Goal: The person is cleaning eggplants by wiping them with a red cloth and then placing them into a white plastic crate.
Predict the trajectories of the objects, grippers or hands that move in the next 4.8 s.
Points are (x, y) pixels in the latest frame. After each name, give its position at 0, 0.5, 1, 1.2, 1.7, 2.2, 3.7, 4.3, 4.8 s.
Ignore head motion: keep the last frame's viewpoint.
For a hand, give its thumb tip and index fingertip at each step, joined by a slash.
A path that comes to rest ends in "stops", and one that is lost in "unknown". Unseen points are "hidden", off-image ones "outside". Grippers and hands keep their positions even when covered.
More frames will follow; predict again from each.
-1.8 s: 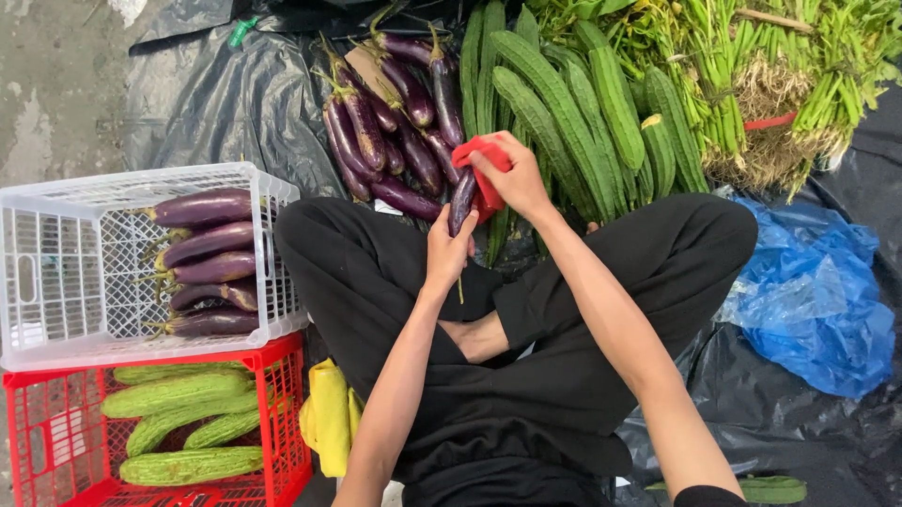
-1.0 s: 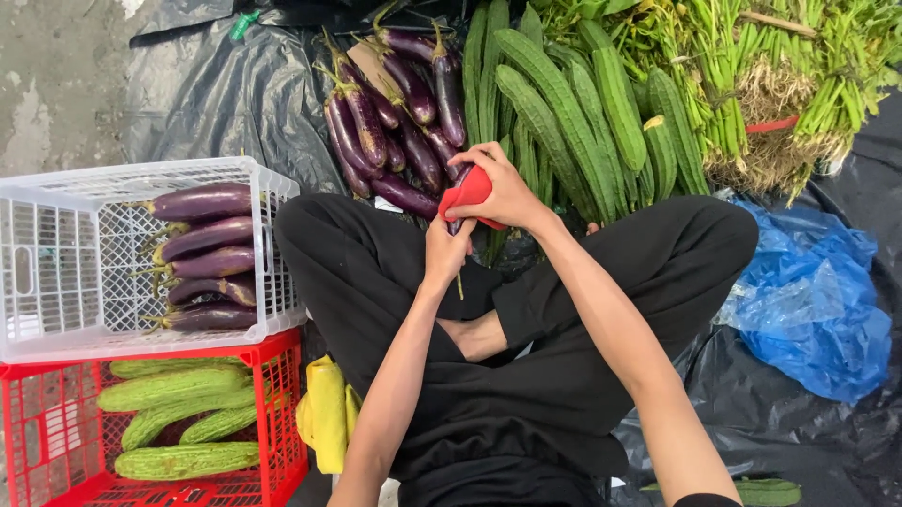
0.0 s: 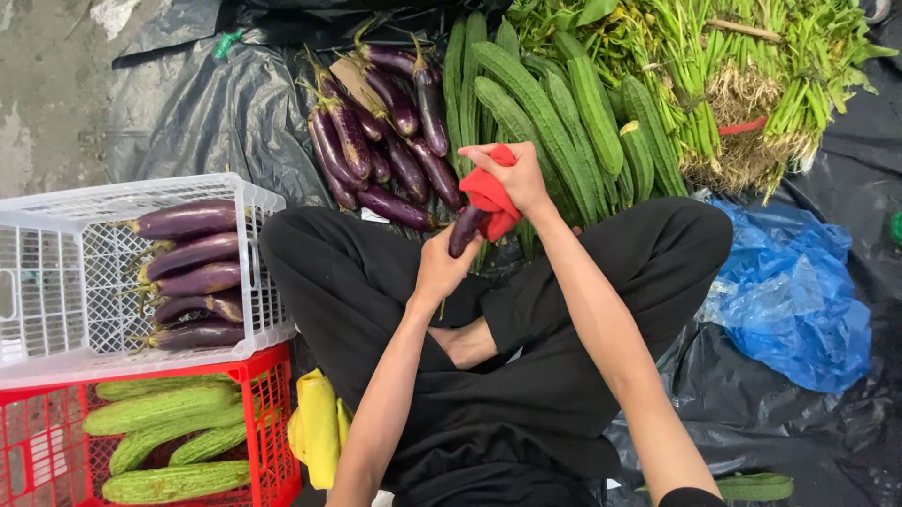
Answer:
purple eggplant: (464, 232) (480, 251) (462, 223) (429, 200) (453, 222) (474, 228) (454, 175) (451, 189) hidden
red cloth: (492, 190) (519, 226) (505, 184) (498, 170) (477, 192) (517, 215) (442, 210) (516, 159) (494, 186)
left hand: (476, 235)/(474, 242) (489, 260)/(477, 255) (476, 231)/(474, 226) (445, 219)/(449, 220) (469, 229)/(463, 239) (483, 243)/(466, 230) (446, 235)/(444, 215) (445, 230)/(436, 206) (466, 223)/(458, 188)
right hand: (470, 156)/(466, 151) (483, 208)/(489, 208) (511, 121)/(492, 128) (544, 113)/(509, 119) (458, 181)/(453, 170) (471, 174)/(473, 203) (424, 250)/(403, 212) (551, 119)/(541, 154) (516, 154)/(509, 147)

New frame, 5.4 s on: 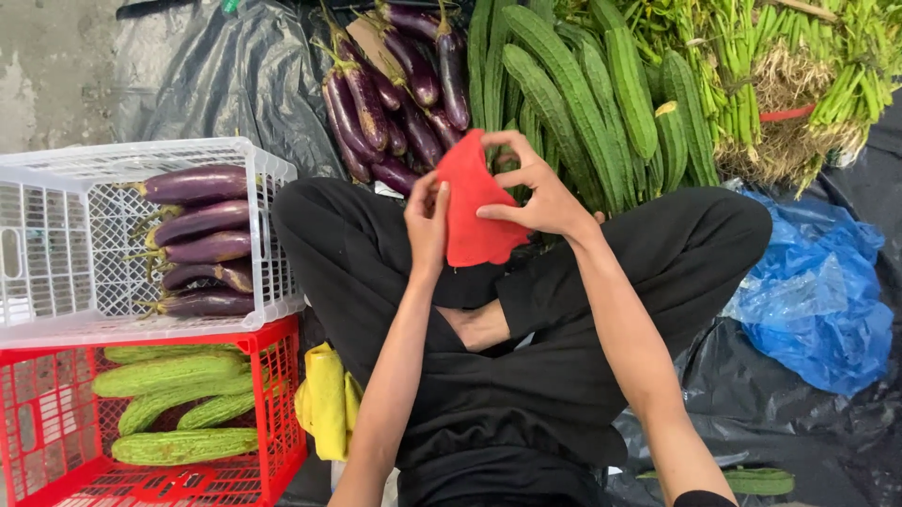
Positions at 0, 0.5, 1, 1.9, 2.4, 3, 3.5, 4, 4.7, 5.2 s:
red cloth: (476, 204) (476, 188) (479, 192) (470, 193) (468, 194) (478, 189) (465, 182) (465, 166) (467, 177) (462, 174)
left hand: (447, 185)/(442, 171) (481, 216)/(469, 179) (470, 200)/(469, 186) (450, 193)/(470, 202) (457, 195)/(462, 212) (454, 184)/(469, 212) (444, 187)/(442, 188) (426, 184)/(422, 175) (444, 189)/(434, 168) (442, 187)/(437, 172)
right hand: (475, 217)/(478, 199) (467, 200)/(483, 175) (477, 205)/(477, 156) (476, 196)/(434, 166) (470, 225)/(466, 142) (501, 197)/(472, 146) (487, 194)/(475, 133) (508, 174)/(525, 112) (488, 180)/(515, 138) (501, 175)/(501, 139)

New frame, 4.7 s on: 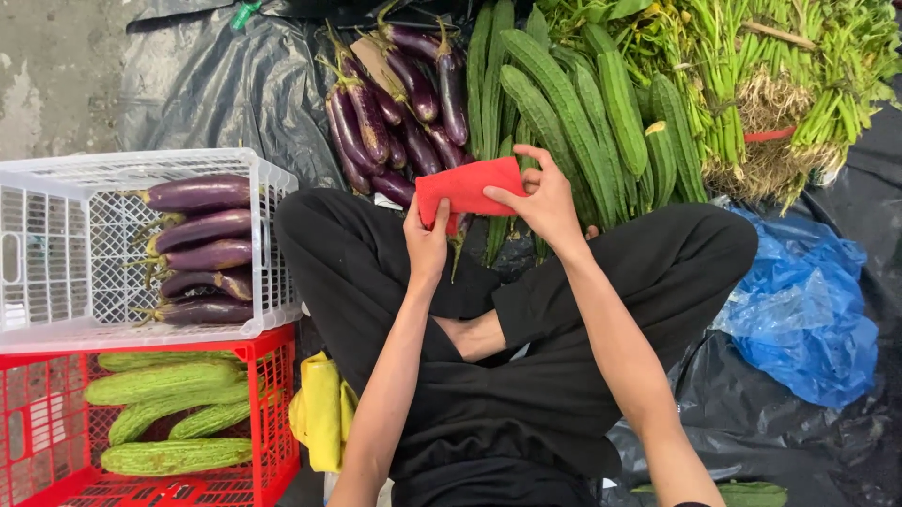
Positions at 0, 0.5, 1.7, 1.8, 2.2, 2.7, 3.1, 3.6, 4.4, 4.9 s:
purple eggplant: (461, 221) (461, 221) (461, 221) (461, 221) (461, 221) (461, 221) (470, 198) (458, 176) (467, 177) (471, 191)
red cloth: (469, 190) (465, 187) (465, 198) (465, 197) (465, 203) (507, 180) (550, 158) (458, 213) (458, 212) (476, 195)
left hand: (446, 201)/(437, 182) (444, 200)/(440, 185) (462, 211)/(475, 201) (465, 211)/(469, 196) (475, 218)/(470, 215) (460, 207)/(468, 190) (472, 210)/(446, 200) (465, 243)/(465, 216) (462, 245)/(465, 224) (454, 222)/(464, 210)
right hand: (490, 194)/(517, 154) (503, 189)/(503, 154) (494, 227)/(458, 161) (487, 233)/(457, 157) (468, 198)/(450, 180) (526, 149)/(513, 161) (576, 128)/(548, 165) (444, 224)/(450, 195) (443, 215)/(442, 198) (466, 197)/(466, 174)

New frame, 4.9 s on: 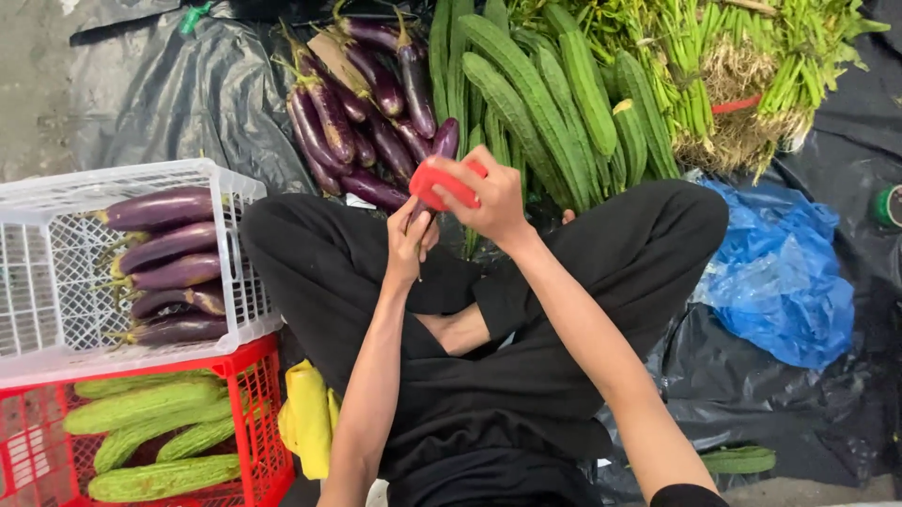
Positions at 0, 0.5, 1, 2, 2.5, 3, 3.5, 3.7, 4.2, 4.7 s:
purple eggplant: (430, 179) (447, 191) (398, 173) (416, 207) (427, 210) (431, 214) (433, 216) (433, 209) (423, 188) (449, 210)
red cloth: (444, 183) (480, 149) (405, 204) (425, 187) (437, 195) (445, 179) (451, 188) (438, 205) (422, 232) (484, 161)
left hand: (426, 212)/(435, 199) (421, 213)/(457, 216) (335, 221)/(403, 225) (388, 198)/(422, 223) (411, 207)/(429, 199) (417, 196)/(437, 221) (420, 198)/(438, 223) (417, 204)/(434, 227) (407, 196)/(426, 209) (434, 214)/(452, 202)
right hand: (434, 185)/(431, 163) (495, 126)/(470, 125) (405, 232)/(404, 200) (422, 210)/(419, 174) (432, 215)/(431, 184) (435, 189)/(443, 172) (442, 200)/(447, 184) (433, 218)/(438, 203) (419, 245)/(416, 228) (476, 159)/(477, 141)

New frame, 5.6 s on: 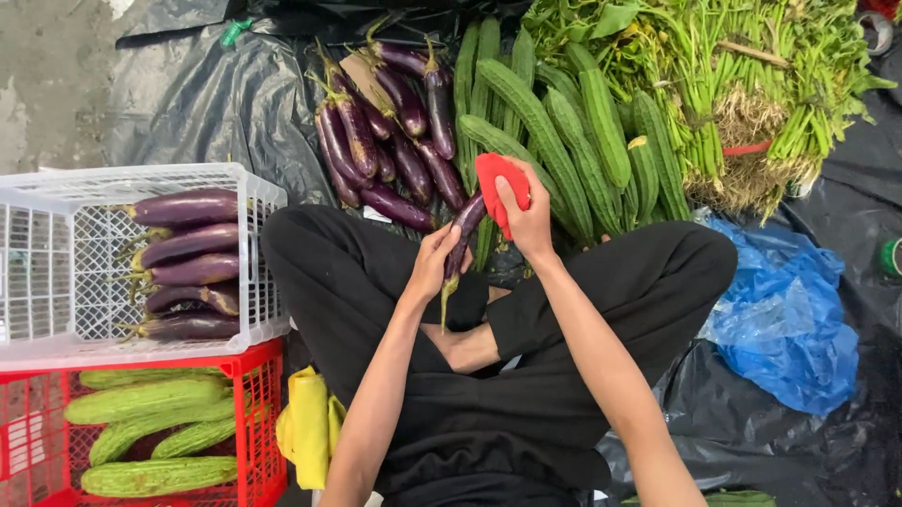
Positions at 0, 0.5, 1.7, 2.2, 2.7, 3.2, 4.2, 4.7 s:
purple eggplant: (464, 230) (450, 242) (460, 230) (444, 235) (444, 230) (454, 224) (447, 223) (454, 237)
red cloth: (500, 184) (466, 207) (498, 181) (464, 199) (467, 199) (481, 180) (453, 217) (478, 202)
left hand: (456, 230)/(475, 220) (437, 227)/(459, 217) (445, 222)/(464, 212) (429, 216)/(454, 238) (432, 213)/(448, 238) (438, 214)/(460, 230) (427, 213)/(443, 236) (448, 210)/(459, 243)
right hand: (502, 178)/(501, 158) (467, 218)/(465, 193) (487, 188)/(493, 159) (453, 220)/(448, 185) (461, 219)/(451, 185) (488, 199)/(469, 166) (443, 232)/(435, 201) (458, 215)/(473, 171)

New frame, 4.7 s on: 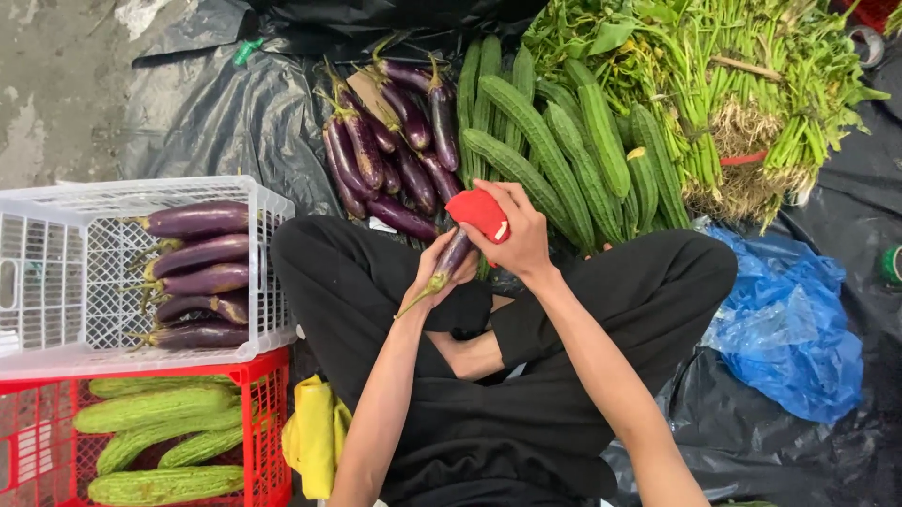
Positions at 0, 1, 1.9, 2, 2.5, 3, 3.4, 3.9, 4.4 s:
purple eggplant: (457, 246) (473, 241) (448, 216) (452, 235) (460, 235) (468, 231) (478, 242) (473, 237) (458, 246)
red cloth: (479, 213) (494, 200) (450, 244) (465, 226) (491, 203) (503, 196) (498, 213) (498, 199) (464, 217)
left hand: (450, 221)/(461, 252) (465, 234)/(479, 250) (433, 222)/(447, 209) (454, 234)/(460, 216) (452, 226)/(469, 205) (458, 243)/(472, 212) (457, 253)/(480, 235) (463, 241)/(479, 225) (450, 236)/(452, 247)
right hand: (460, 225)/(474, 183) (490, 199)/(489, 175) (451, 243)/(441, 224) (469, 226)/(457, 206) (491, 211)/(486, 176) (501, 196)/(505, 176) (495, 215)/(484, 194) (489, 196)/(484, 183) (465, 228)/(452, 210)

